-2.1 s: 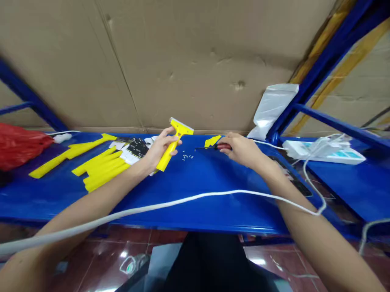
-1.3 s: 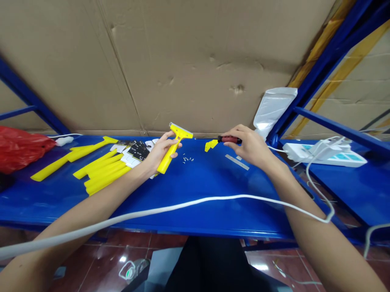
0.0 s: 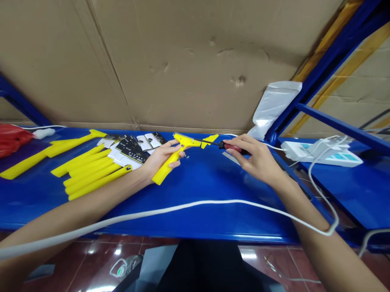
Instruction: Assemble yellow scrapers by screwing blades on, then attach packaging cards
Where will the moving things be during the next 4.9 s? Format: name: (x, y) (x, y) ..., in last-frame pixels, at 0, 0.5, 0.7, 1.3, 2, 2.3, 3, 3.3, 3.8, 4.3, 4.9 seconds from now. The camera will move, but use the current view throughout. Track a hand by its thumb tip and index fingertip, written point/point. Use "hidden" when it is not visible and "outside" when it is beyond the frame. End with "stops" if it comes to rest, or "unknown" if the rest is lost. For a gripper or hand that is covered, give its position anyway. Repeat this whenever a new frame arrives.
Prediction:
yellow scraper: (174, 157) (173, 157) (174, 157) (173, 158) (174, 157) (174, 157) (175, 158) (176, 160) (176, 162) (176, 161) (178, 166)
red and black screwdriver: (229, 146) (228, 147) (228, 146) (227, 147) (229, 147) (229, 147) (230, 146) (230, 146) (228, 144) (226, 122) (231, 128)
left hand: (181, 147)/(183, 136) (181, 146)/(181, 137) (181, 147)/(181, 137) (182, 147)/(182, 136) (182, 147)/(182, 136) (183, 147)/(183, 137) (185, 149)/(182, 140) (188, 151)/(183, 143) (190, 151)/(185, 145) (189, 151)/(182, 142) (191, 154)/(186, 148)
right hand: (229, 149)/(222, 145) (227, 149)/(221, 146) (228, 149)/(222, 146) (227, 150)/(220, 147) (228, 150)/(223, 146) (229, 150)/(223, 145) (230, 149)/(223, 144) (235, 149)/(223, 146) (234, 148)/(221, 145) (215, 130)/(222, 100) (223, 130)/(236, 106)

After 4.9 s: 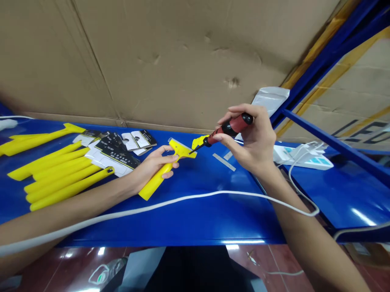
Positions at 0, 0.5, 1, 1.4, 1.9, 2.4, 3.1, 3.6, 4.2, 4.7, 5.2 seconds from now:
red and black screwdriver: (223, 132) (222, 137) (220, 135) (219, 139) (217, 136) (215, 139) (220, 137) (218, 137) stops
right hand: (215, 134)/(229, 110) (209, 144)/(230, 113) (209, 144)/(233, 112) (204, 148)/(230, 117) (207, 147)/(236, 108) (201, 151)/(232, 114) (204, 150)/(237, 113) (205, 150)/(236, 113) (204, 150)/(235, 110) (201, 152)/(234, 112) (202, 149)/(231, 114)

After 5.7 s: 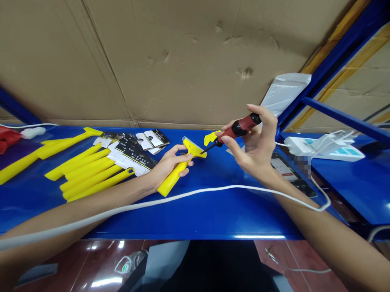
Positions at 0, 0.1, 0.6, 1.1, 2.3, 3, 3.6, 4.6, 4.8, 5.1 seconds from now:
yellow scraper: (180, 166) (180, 166) (181, 167) (177, 156) (171, 149) (177, 160) (181, 165) (181, 165) (181, 165) (183, 168)
red and black screwdriver: (232, 132) (230, 132) (233, 131) (247, 121) (219, 137) (249, 118) (241, 126) (237, 131) (237, 132) (239, 134)
small silver screw: hidden hidden hidden hidden hidden (202, 116) (193, 136) hidden hidden hidden
left hand: (195, 155)/(190, 149) (195, 155)/(190, 149) (194, 156)/(189, 148) (190, 147)/(183, 138) (182, 138)/(176, 127) (191, 151)/(188, 143) (192, 156)/(194, 151) (193, 156)/(194, 149) (195, 156)/(193, 152) (199, 159)/(194, 153)
right hand: (219, 146)/(248, 108) (220, 145)/(246, 109) (219, 149)/(249, 105) (248, 115)/(272, 112) (220, 133)/(234, 132) (261, 110)/(272, 116) (248, 120)/(266, 116) (238, 126)/(257, 120) (236, 130)/(256, 122) (225, 144)/(264, 118)

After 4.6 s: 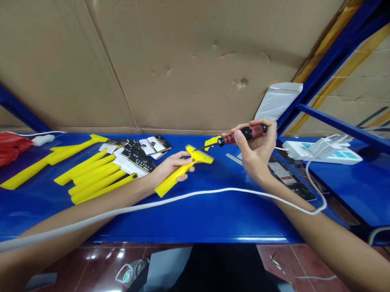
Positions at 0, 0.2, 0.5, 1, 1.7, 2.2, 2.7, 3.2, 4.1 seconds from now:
red and black screwdriver: (235, 137) (235, 138) (237, 140) (225, 126) (225, 135) (231, 132) (227, 132) (230, 130) (227, 139)
right hand: (236, 132)/(253, 127) (234, 136)/(252, 129) (223, 149)/(258, 125) (215, 140)/(240, 96) (214, 153)/(248, 106) (218, 148)/(255, 104) (217, 153)/(255, 106) (218, 147)/(260, 103) (213, 157)/(250, 120)

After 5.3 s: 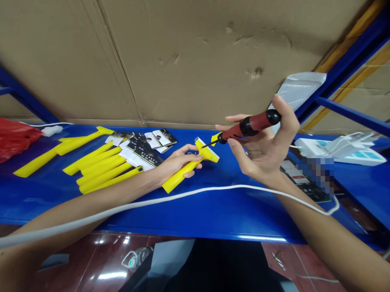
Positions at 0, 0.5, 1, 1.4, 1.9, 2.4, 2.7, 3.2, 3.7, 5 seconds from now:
right hand: (222, 151)/(275, 99) (222, 154)/(271, 102) (220, 155)/(264, 106) (227, 149)/(259, 106) (233, 140)/(265, 96) (233, 139)/(261, 95) (231, 143)/(257, 101) (231, 140)/(260, 100) (227, 143)/(252, 104) (231, 137)/(256, 102)

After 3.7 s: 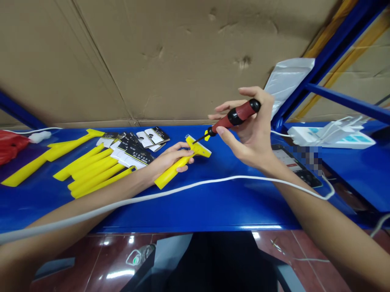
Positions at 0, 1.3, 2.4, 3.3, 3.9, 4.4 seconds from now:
red and black screwdriver: (228, 121) (232, 121) (203, 106) (217, 105) (218, 105) (214, 107)
right hand: (215, 137)/(238, 95) (218, 130)/(240, 92) (196, 113)/(195, 107) (216, 120)/(206, 102) (203, 105)/(212, 101) (203, 113)/(211, 101)

